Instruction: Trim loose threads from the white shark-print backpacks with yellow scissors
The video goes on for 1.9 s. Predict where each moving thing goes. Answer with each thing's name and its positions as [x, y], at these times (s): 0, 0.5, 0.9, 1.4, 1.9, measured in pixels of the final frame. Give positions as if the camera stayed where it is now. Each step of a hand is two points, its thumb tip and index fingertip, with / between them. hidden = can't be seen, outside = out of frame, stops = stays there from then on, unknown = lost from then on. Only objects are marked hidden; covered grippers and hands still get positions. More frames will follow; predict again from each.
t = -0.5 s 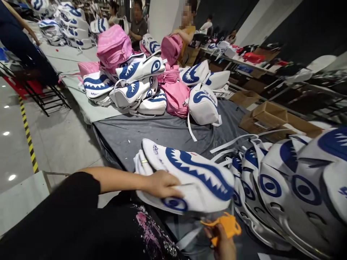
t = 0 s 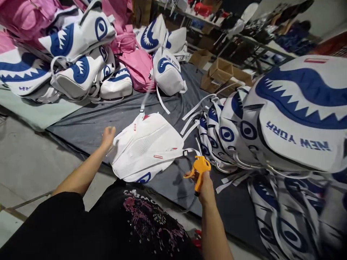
white shark-print backpack: [146, 148] [149, 141] [153, 140] [160, 135] [165, 128]
yellow-orange air blow gun: [201, 168] [184, 152] [174, 143] [180, 136] [199, 155]
left hand: [150, 128]/[147, 128] [159, 144]/[158, 137] [158, 134]/[163, 144] [170, 131]/[170, 137] [183, 163]/[185, 153]

